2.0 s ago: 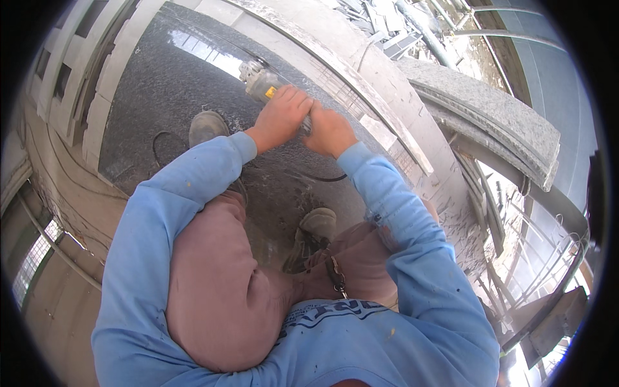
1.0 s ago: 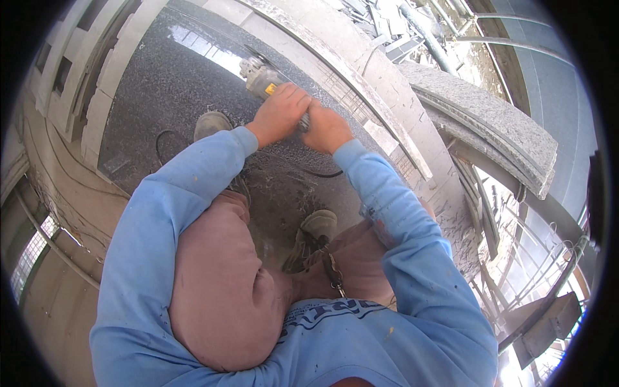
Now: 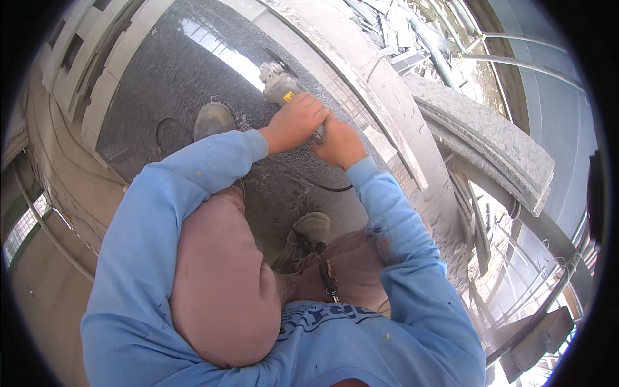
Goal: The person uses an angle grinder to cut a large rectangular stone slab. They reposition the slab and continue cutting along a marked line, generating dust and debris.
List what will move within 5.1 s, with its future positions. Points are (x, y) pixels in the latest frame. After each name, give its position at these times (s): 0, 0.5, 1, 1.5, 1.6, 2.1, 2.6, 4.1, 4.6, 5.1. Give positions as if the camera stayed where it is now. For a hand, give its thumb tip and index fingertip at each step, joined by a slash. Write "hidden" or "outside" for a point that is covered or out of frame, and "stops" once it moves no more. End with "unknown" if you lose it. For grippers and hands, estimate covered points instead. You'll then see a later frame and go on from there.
grey angle grinder with yellow label: (291, 98) (292, 99) (283, 89) (278, 85) (280, 87) (291, 99) (289, 97) (296, 105) (294, 102) (287, 95)
left hand: (314, 123)/(324, 114) (313, 125)/(324, 115) (303, 114)/(314, 103) (298, 110)/(311, 98) (301, 111)/(313, 101) (310, 126)/(324, 113) (311, 123)/(322, 112) (315, 131)/(328, 121) (314, 130)/(326, 120) (307, 121)/(320, 110)
right hand: (318, 146)/(328, 123) (322, 147)/(329, 125) (311, 134)/(319, 114) (308, 130)/(316, 110) (309, 133)/(317, 112) (318, 147)/(328, 125) (319, 146)/(326, 124) (321, 153)/(332, 130) (323, 150)/(331, 128) (318, 142)/(325, 121)

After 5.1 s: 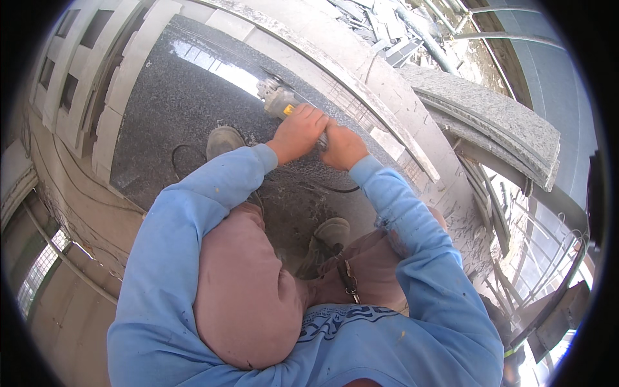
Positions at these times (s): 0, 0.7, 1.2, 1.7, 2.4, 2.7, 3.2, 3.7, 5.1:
grey angle grinder with yellow label: (291, 109) (289, 108) (306, 120) (300, 115) (293, 109) (304, 118) (300, 115) (292, 108) (297, 114)
left hand: (314, 132)/(325, 120) (312, 130)/(323, 117) (329, 141)/(338, 131) (325, 136)/(331, 126) (318, 130)/(324, 121) (330, 139)/(336, 130) (325, 136)/(330, 127) (315, 129)/(324, 120) (322, 134)/(329, 125)
right hand: (328, 151)/(331, 129) (324, 149)/(328, 128) (338, 163)/(344, 140) (333, 157)/(339, 135) (327, 151)/(333, 129) (335, 161)/(342, 136) (334, 157)/(338, 135) (327, 149)/(330, 129) (331, 154)/(336, 134)

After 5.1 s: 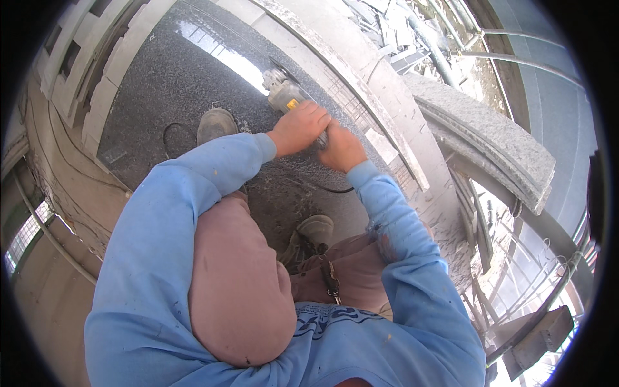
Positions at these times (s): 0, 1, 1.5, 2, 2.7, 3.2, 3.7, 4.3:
grey angle grinder with yellow label: (294, 104) (306, 114) (300, 109) (293, 102) (311, 118) (305, 113) (296, 104) (312, 120)
left hand: (316, 128)/(325, 120) (329, 139)/(336, 132) (323, 133)/(331, 125) (315, 126)/(324, 118) (334, 143)/(343, 134) (328, 138)/(335, 130) (318, 127)/(327, 119) (335, 144)/(344, 136)
right hand: (323, 150)/(331, 130) (331, 162)/(342, 139) (327, 155)/(336, 132) (323, 146)/(330, 125) (337, 165)/(348, 144) (334, 159)/(341, 137) (323, 149)/(332, 127) (338, 166)/(347, 144)

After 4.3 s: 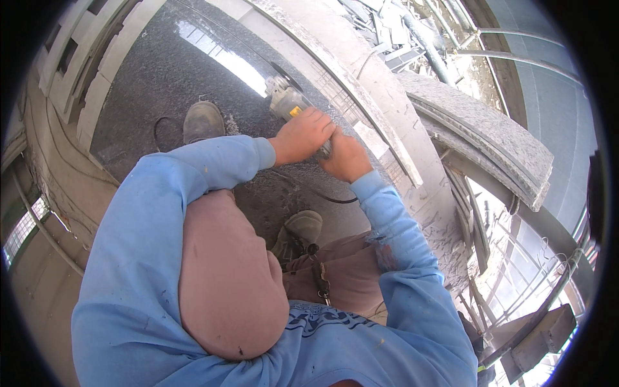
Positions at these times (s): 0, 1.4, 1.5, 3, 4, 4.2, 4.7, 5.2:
grey angle grinder with yellow label: (298, 112) (291, 109) (292, 110) (290, 103) (298, 113) (292, 107) (283, 99) (252, 74)
right hand: (325, 159)/(334, 137) (317, 156)/(328, 134) (318, 156)/(329, 134) (317, 150)/(326, 126) (327, 157)/(333, 136) (321, 150)/(328, 131) (311, 145)/(319, 124) (291, 122)/(298, 95)

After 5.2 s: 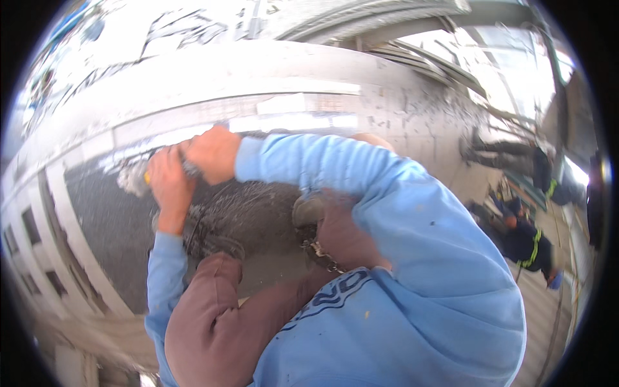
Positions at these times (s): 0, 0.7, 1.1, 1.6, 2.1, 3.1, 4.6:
grey angle grinder with yellow label: (155, 174) (159, 151) (134, 164) (155, 127) (247, 190) (391, 168) (438, 159)
large dark granite slab: (218, 208) (218, 208) (218, 208) (218, 208) (218, 208) (218, 208) (249, 190)
left hand: (184, 166)/(180, 147) (190, 156)/(180, 134) (169, 198)/(158, 191) (208, 202)/(199, 194) (206, 324)/(202, 318) (302, 339)/(290, 336) (338, 230)/(332, 208)
right hand: (211, 170)/(195, 150) (206, 168)/(196, 146) (176, 193)/(179, 163) (172, 192)/(188, 179) (285, 287)/(293, 247) (420, 218)/(417, 196) (455, 187)/(453, 179)

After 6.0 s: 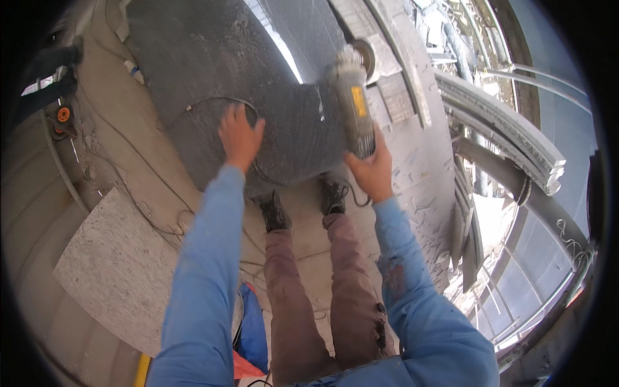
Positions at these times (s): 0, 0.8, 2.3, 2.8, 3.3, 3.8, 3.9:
grey angle grinder with yellow label: (355, 106) (314, 22) (304, 13) (308, 17) stops
left hand: (261, 124)/(242, 107) (267, 98)/(226, 74) stops
right hand: (349, 154)/(372, 122) (314, 56)/(327, 24) (307, 45)/(318, 14) (308, 48)/(320, 17) (310, 55)/(323, 22) (312, 49)/(323, 17) (312, 47)/(323, 16)

